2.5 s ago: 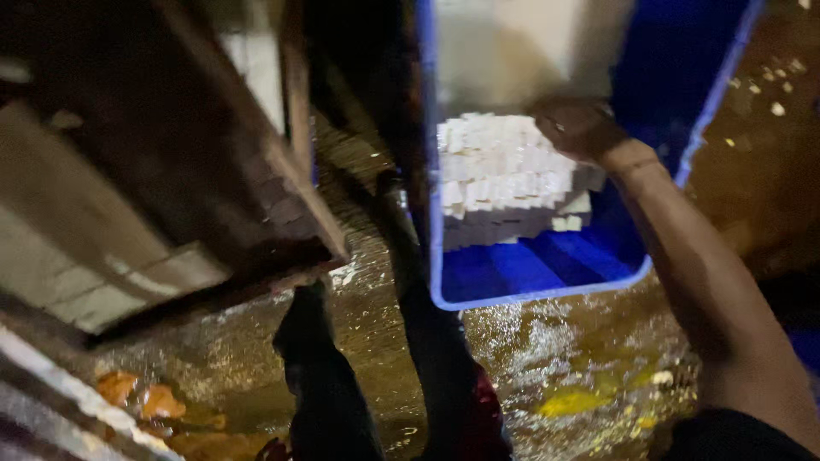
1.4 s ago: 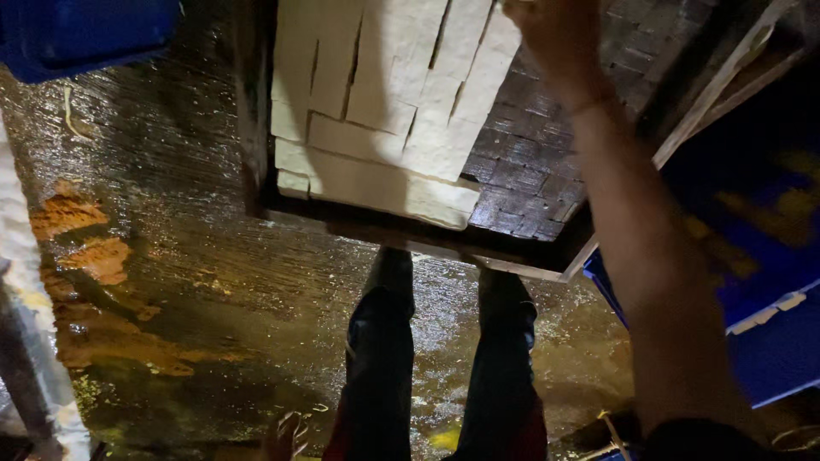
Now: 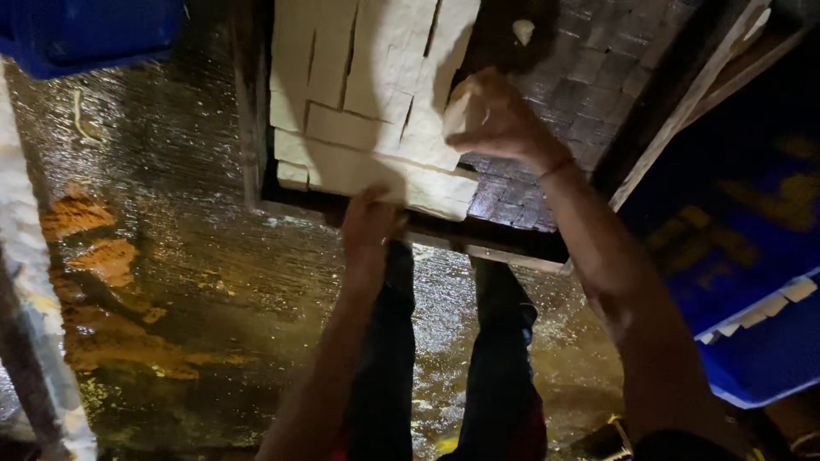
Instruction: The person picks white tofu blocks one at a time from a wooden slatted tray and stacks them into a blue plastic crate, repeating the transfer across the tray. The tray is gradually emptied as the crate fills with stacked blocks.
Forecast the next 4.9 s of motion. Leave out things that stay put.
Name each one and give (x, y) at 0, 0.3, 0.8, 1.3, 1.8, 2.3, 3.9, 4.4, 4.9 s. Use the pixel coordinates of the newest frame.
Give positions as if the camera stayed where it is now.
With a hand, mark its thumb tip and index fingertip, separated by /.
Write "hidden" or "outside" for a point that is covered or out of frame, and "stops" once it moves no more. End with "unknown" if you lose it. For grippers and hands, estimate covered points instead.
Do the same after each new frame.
stack of white tofu blocks: (464, 113) (420, 173) (371, 216) (371, 225) (369, 251) (575, 299) hidden hidden hidden
stack of white tofu blocks: (439, 138) (439, 138) (439, 152) (427, 185) (445, 206) outside hidden hidden hidden
left hand: (389, 199)/(384, 183) (412, 162)/(409, 132) (342, 197)/(360, 180) (337, 216)/(364, 196) (337, 244)/(364, 227) (558, 276)/(584, 278) (496, 265)/(508, 240) (273, 285)/(278, 283) (269, 299)/(283, 290)
right hand: (439, 154)/(454, 117) (438, 128)/(438, 91) (425, 151)/(430, 131) (412, 198)/(423, 153) (414, 240)/(422, 181) (780, 203)/(783, 200) outside unknown

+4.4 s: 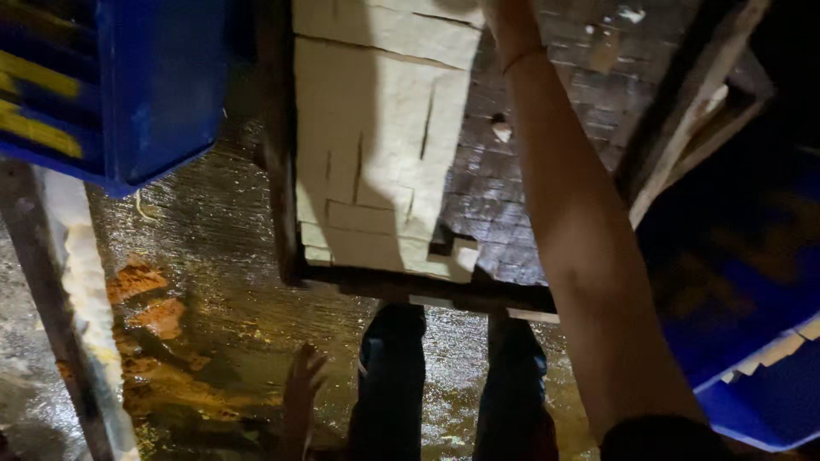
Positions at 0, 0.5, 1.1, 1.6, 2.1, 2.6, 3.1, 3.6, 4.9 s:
stack of white tofu blocks: hidden (469, 3) (463, 69) (446, 116) (402, 186) (378, 225) (373, 234) (355, 249) (790, 337)
stack of white tofu blocks: hidden (404, 163) (404, 163) (404, 163) (404, 163) (408, 159) (413, 197) (411, 228) (813, 294)
left hand: (304, 345)/(309, 340) (301, 356)/(314, 345) (298, 340)/(313, 328) (358, 228)/(365, 220) (371, 180)/(389, 153) (339, 224)/(358, 201) (340, 229)/(362, 207) (325, 246)/(347, 227) outside

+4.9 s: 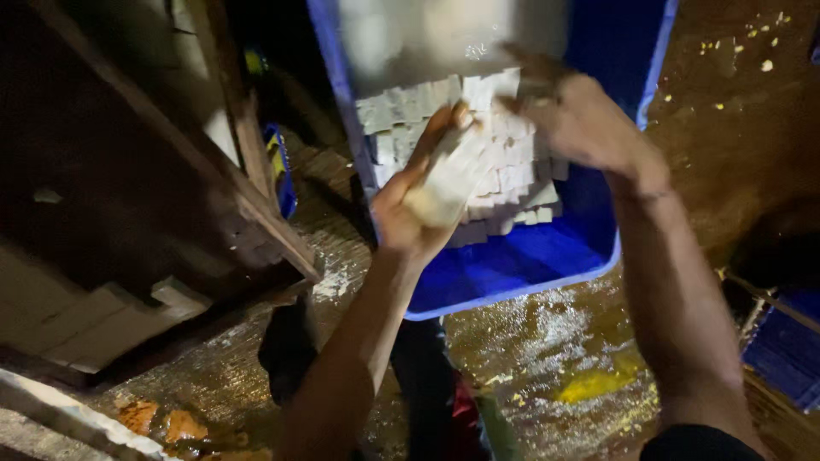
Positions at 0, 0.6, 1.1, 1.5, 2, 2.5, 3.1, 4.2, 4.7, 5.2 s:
stack of white tofu blocks: (451, 173) (481, 83) (492, 97) hidden hidden hidden hidden hidden hidden hidden
stack of white tofu blocks: hidden hidden hidden hidden (92, 314) (130, 326) (184, 297) (121, 382) (123, 385) (90, 407)
stack of white tofu blocks: hidden hidden hidden hidden hidden hidden (172, 315) (185, 305) (176, 311) (161, 321)
left hand: (418, 161)/(451, 101) (527, 66)/(520, 36) (519, 116)/(526, 48) (366, 281)/(351, 254) (187, 389)/(166, 380) (183, 381)/(170, 367) (195, 359)/(184, 347) (98, 383)/(119, 353) (97, 384)/(116, 356) (65, 403)/(78, 379)
right hand: (520, 119)/(503, 100) (505, 94)/(522, 45) (520, 105)/(511, 77) (250, 199)/(235, 179) (86, 314)/(69, 297) (136, 343)/(119, 310) (194, 305)/(156, 276) (184, 298)/(189, 275) (160, 317)/(178, 283) (116, 347)/(148, 300)

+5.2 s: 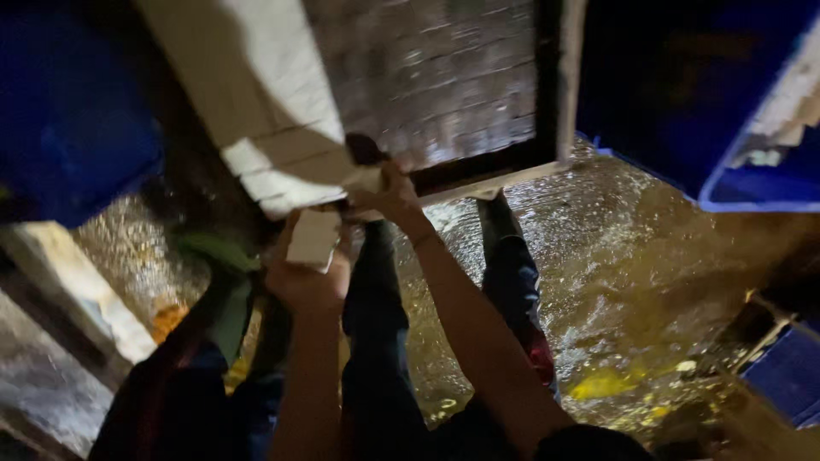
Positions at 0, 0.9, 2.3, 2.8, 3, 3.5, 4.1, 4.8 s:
stack of white tofu blocks: (314, 239) (707, 115) outside outside hidden hidden hidden hidden
stack of white tofu blocks: (364, 181) outside hidden hidden hidden hidden hidden hidden
left hand: (280, 231)/(298, 208) (672, 100)/(687, 86) outside (551, 105)/(529, 97) (475, 145)/(461, 135) (344, 202)/(350, 187) (331, 222)/(335, 207) (330, 215)/(332, 202)
right hand: (334, 188)/(352, 155) outside outside outside outside unknown

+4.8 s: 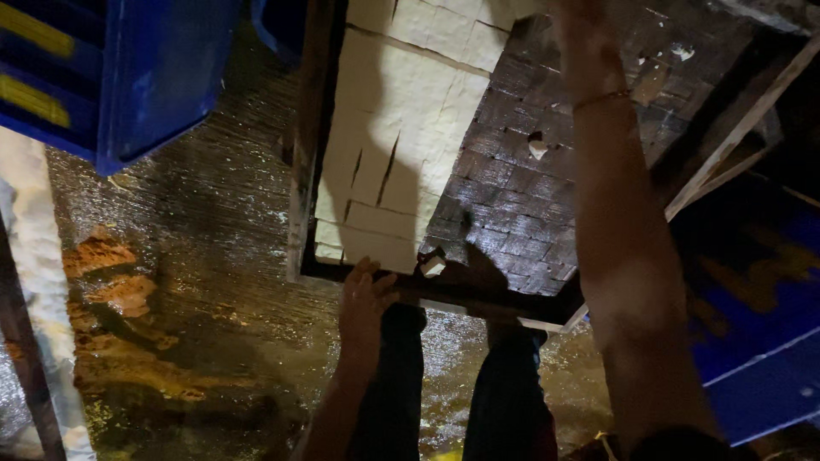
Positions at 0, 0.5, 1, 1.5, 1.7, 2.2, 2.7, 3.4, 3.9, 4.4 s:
stack of white tofu blocks: (523, 8) (483, 22) (482, 65) (458, 111) (480, 129) (389, 180) (369, 202) (409, 224) (713, 328) (799, 352)
stack of white tofu blocks: hidden hidden hidden hidden hidden (454, 127) (441, 154) (439, 190) (785, 304) (770, 294)
left hand: (365, 274)/(367, 256) (364, 272)/(367, 254) (369, 262)/(371, 246) (392, 177)/(395, 156) (398, 148)/(407, 124) (352, 193)/(369, 141) (324, 210)/(355, 148) (367, 222)/(402, 190) (679, 312)/(723, 306) (790, 338)/(806, 314)
right hand: outside (475, 38)/outside (455, 93)/(470, 34) (441, 154)/(448, 84) (464, 153)/(465, 93) (437, 106)/(450, 85) (414, 182)/(421, 139) (428, 215)/(432, 176) (791, 300)/(800, 291) (777, 281)/(791, 266)

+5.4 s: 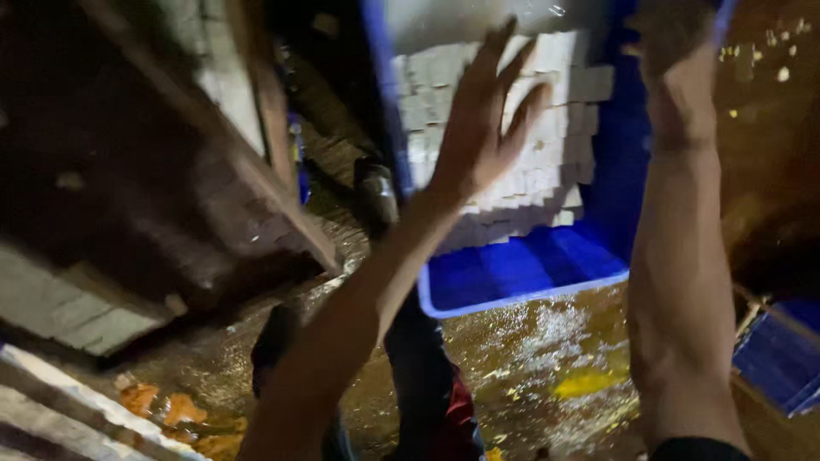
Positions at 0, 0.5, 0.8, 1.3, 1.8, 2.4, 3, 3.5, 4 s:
stack of white tofu blocks: hidden hidden (72, 287) (114, 302) (352, 197) (609, 51) hidden hidden hidden
stack of white tofu blocks: hidden hidden (136, 317) (136, 317) (136, 317) (136, 317) (136, 317) (134, 318) (174, 317)
left hand: (550, 85)/(530, 28) (220, 376)/(207, 362) (220, 427)/(211, 416) (217, 420)/(206, 412) (209, 392)/(201, 383) (263, 337)/(249, 327) (224, 365)/(213, 350) (200, 411)/(199, 397) (207, 377)/(215, 365)
right hand: outside (95, 287)/(75, 271) (54, 283)/(12, 277) (109, 302)/(87, 283) (344, 201)/(344, 170) (598, 46)/(600, 34) (126, 299)/(110, 280) (105, 314)/(92, 292) (152, 325)/(138, 305)

